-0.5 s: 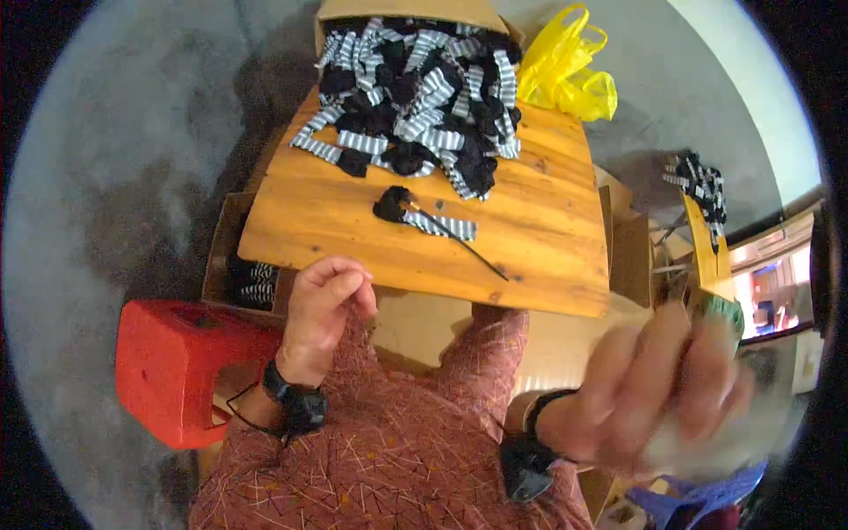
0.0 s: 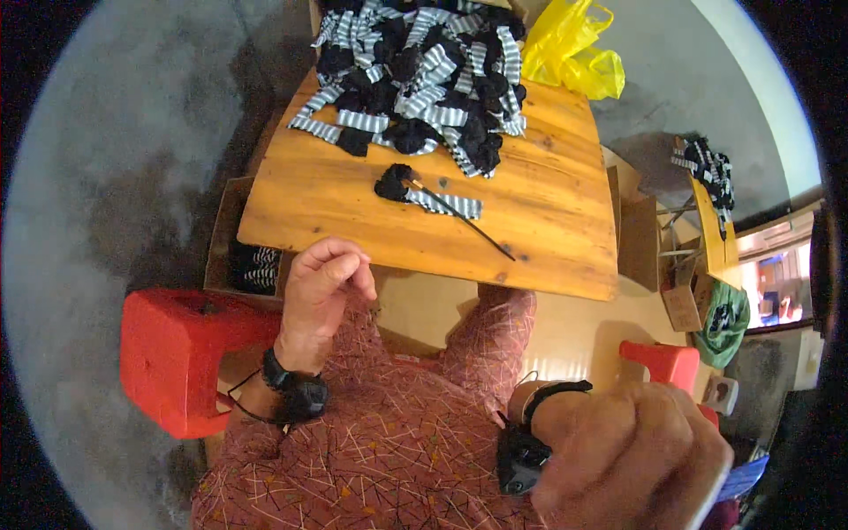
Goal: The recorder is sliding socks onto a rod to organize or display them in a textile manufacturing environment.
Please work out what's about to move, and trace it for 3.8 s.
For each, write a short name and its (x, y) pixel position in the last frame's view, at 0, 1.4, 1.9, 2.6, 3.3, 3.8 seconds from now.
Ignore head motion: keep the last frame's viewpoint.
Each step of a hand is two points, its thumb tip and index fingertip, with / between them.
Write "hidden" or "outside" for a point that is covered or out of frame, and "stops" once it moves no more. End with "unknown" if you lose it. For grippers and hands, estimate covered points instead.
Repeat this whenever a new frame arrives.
white folded tissue: hidden (608, 123) (612, 66) hidden hidden hidden
left hand: (352, 257)/(363, 259) (333, 196)/(337, 194) (313, 186)/(316, 189) (335, 186)/(338, 189) (375, 334)/(378, 324) outside

